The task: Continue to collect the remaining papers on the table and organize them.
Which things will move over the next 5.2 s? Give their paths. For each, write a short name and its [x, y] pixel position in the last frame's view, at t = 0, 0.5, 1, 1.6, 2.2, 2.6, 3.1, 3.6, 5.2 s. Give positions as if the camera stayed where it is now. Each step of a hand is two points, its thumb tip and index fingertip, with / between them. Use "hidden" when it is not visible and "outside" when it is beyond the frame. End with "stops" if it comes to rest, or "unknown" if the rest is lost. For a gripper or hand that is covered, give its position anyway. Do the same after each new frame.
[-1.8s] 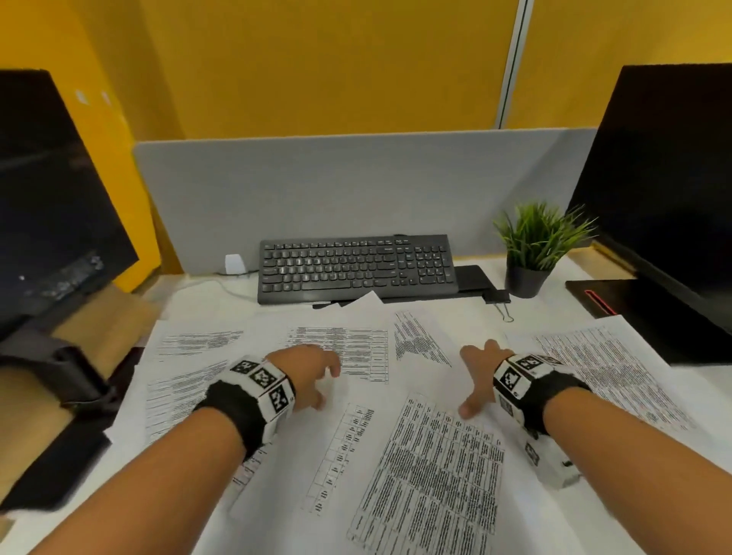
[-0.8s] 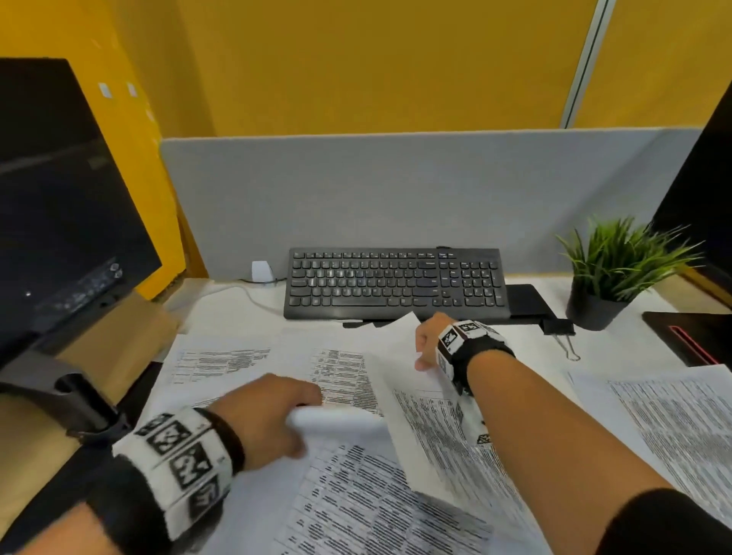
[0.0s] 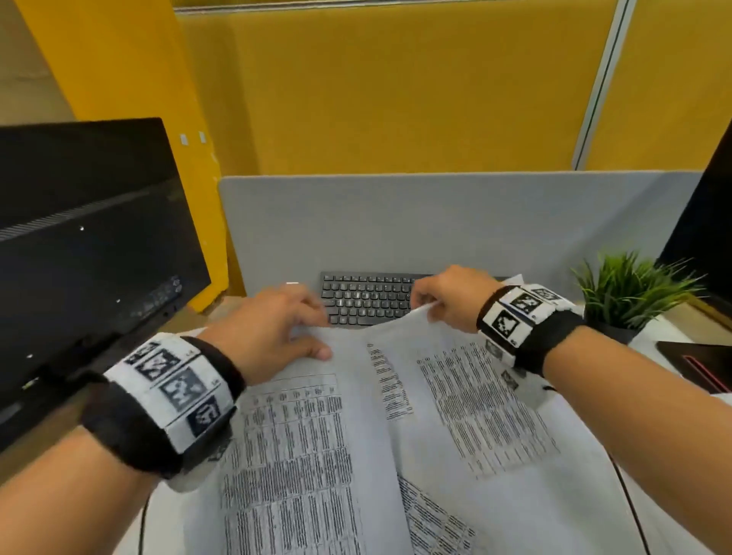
stack of printed papers: [292, 458] [360, 459] [351, 462] [402, 480] [468, 488] [457, 485] [423, 456] [400, 380] [357, 351]
printed sheet: [480, 406] [456, 380] [465, 317] [524, 215] hidden hidden hidden hidden hidden
left hand: [335, 352]/[335, 340] [356, 335]/[361, 315] [322, 334]/[327, 319] [326, 349]/[336, 333] [361, 321]/[359, 302] [378, 339]/[383, 323] [336, 325]/[342, 318] [279, 357]/[271, 371] [280, 334]/[264, 309]
right hand: [435, 309]/[415, 309] [439, 306]/[406, 287] [545, 222]/[523, 202] [622, 183]/[620, 165] [494, 378]/[444, 349] [475, 360]/[444, 372] [476, 353]/[472, 352] [491, 314]/[467, 312] [441, 328]/[450, 314]

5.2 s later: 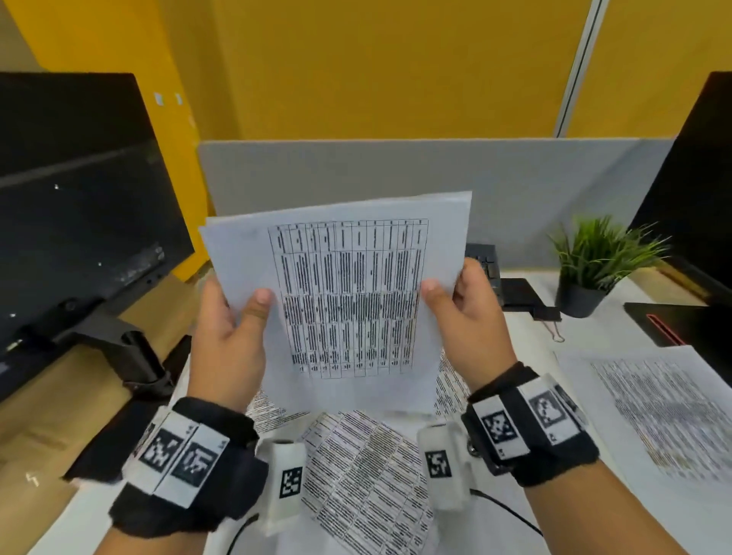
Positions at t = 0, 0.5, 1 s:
stack of printed papers: [343, 303] [224, 314] [178, 362]
printed sheet: [366, 481] [366, 481] [354, 469]
left hand: [269, 288]/[251, 265] [158, 313]/[131, 299] [113, 355]/[94, 343]
right hand: [423, 281]/[432, 266] [381, 397]/[398, 348] [388, 434]/[400, 381]

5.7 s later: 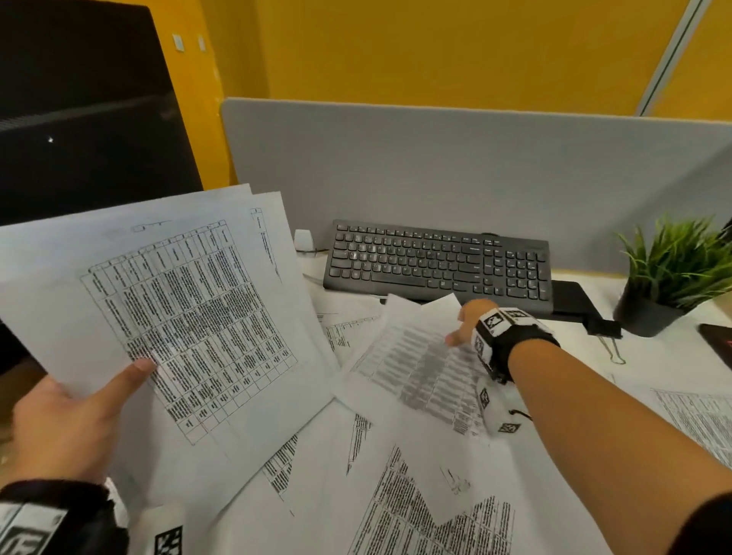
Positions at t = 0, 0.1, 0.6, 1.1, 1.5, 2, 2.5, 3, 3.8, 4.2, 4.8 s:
stack of printed papers: [177, 338] [178, 339] [187, 338] [274, 338] [287, 364] [194, 393] [167, 362] [176, 361] [401, 485] [443, 394] [453, 453]
few printed sheets: [417, 378] [422, 379] [455, 338] [300, 281] hidden hidden hidden hidden hidden hidden hidden
printed sheet: [423, 524] [423, 524] [423, 524] [423, 524] [423, 524] [433, 516] [430, 493] [403, 474] [436, 472] hidden hidden
left hand: [130, 364]/[123, 368] [131, 362]/[126, 367] [154, 355]/[125, 332] [174, 351]/[182, 346] [167, 360]/[224, 341] [151, 403]/[139, 416] [127, 399]/[108, 385] [135, 394]/[118, 377] [359, 418]/[345, 359] [327, 340]/[322, 323] [341, 323]/[316, 285]
right hand: [440, 344]/[460, 323] [442, 341]/[465, 325] [479, 298]/[481, 285] [384, 242]/[385, 214] [387, 259]/[397, 231] [428, 445]/[434, 353] [436, 390]/[427, 357] [427, 375]/[415, 333] [437, 265]/[427, 265] [524, 351]/[557, 261] [540, 309]/[574, 269]

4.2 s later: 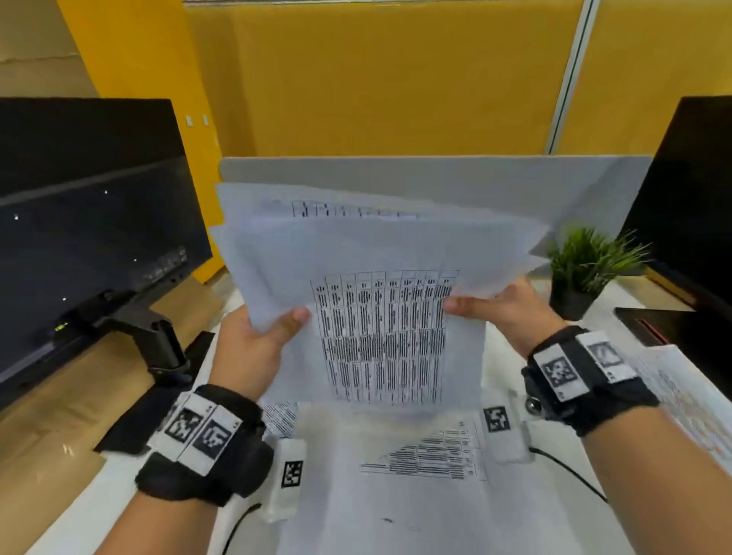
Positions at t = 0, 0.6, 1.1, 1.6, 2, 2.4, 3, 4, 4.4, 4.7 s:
stack of printed papers: [377, 309] [383, 338] [383, 351] [383, 338] [402, 358] [397, 354] [408, 344] [669, 464] [624, 404] [624, 404]
left hand: [312, 306]/[308, 293] [321, 294]/[303, 272] [324, 322]/[309, 300] [299, 329]/[311, 335] [324, 345]/[290, 307] [295, 323]/[287, 305] [343, 335]/[338, 316] [283, 412]/[269, 429] [320, 434]/[312, 400] [314, 434]/[298, 389]
right hand: [436, 299]/[465, 250] [446, 274]/[461, 246] [440, 324]/[451, 298] [466, 336]/[452, 321] [476, 339]/[478, 314] [477, 332]/[506, 296] [469, 322]/[465, 299] [596, 370]/[609, 347] [391, 391]/[408, 360] [394, 385]/[412, 382]

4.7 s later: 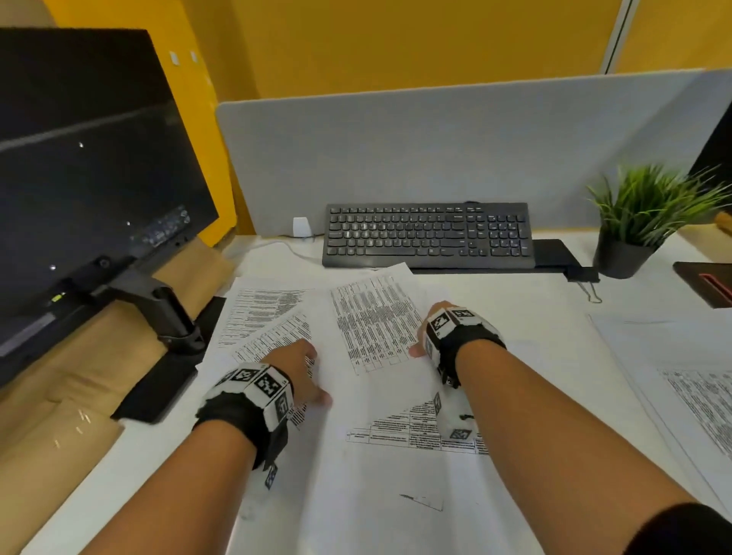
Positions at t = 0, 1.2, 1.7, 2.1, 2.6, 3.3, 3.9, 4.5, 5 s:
thin stack of printed papers: [372, 323] [355, 376] [358, 351] [347, 289] [317, 290] [403, 275] [423, 248] [401, 284] [199, 314]
printed sheet: [412, 428] [412, 428] [426, 418] [462, 353] [574, 161] [395, 238] hidden hidden hidden
left hand: [329, 402]/[312, 356] [344, 326]/[331, 292] [357, 310]/[344, 284] [309, 253]/[311, 242] [251, 243]/[259, 227] [323, 225]/[309, 201] [337, 236]/[328, 208] [339, 290]/[329, 265] [112, 317]/[108, 303]
right hand: [414, 351]/[434, 348] [467, 409]/[449, 331] [465, 403]/[455, 331] [517, 317]/[515, 303] [648, 201]/[644, 189] [533, 266]/[503, 257] [484, 240]/[511, 201] [460, 300]/[460, 265] [327, 359]/[363, 314]

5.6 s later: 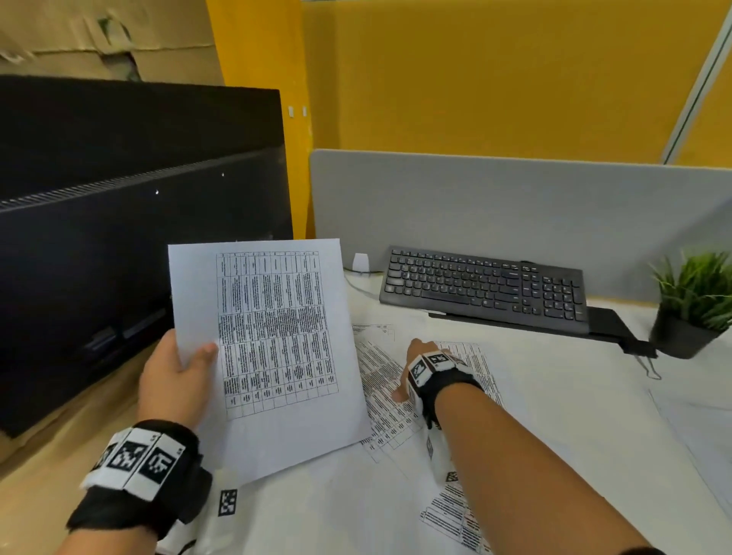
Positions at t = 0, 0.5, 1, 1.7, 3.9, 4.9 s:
thin stack of printed papers: [272, 349] [250, 352] [272, 351] [282, 355] [280, 372] [281, 357]
printed sheet: [455, 515] [455, 515] [473, 515] [478, 521] hidden hidden
printed sheet: [383, 406] [391, 385] [383, 436] stops
printed sheet: [475, 366] [475, 366] [475, 366] [475, 366] [475, 366] [500, 436]
left hand: [208, 343]/[207, 327] [184, 339]/[180, 327] [209, 342]/[204, 330] [217, 345]/[209, 332] [241, 368]/[230, 348] [256, 346]/[248, 334]
right hand: [405, 393]/[417, 353] [423, 370]/[433, 326] [433, 471]/[453, 396] [450, 463]/[461, 403] [425, 363]/[428, 352] [460, 379]/[445, 331]

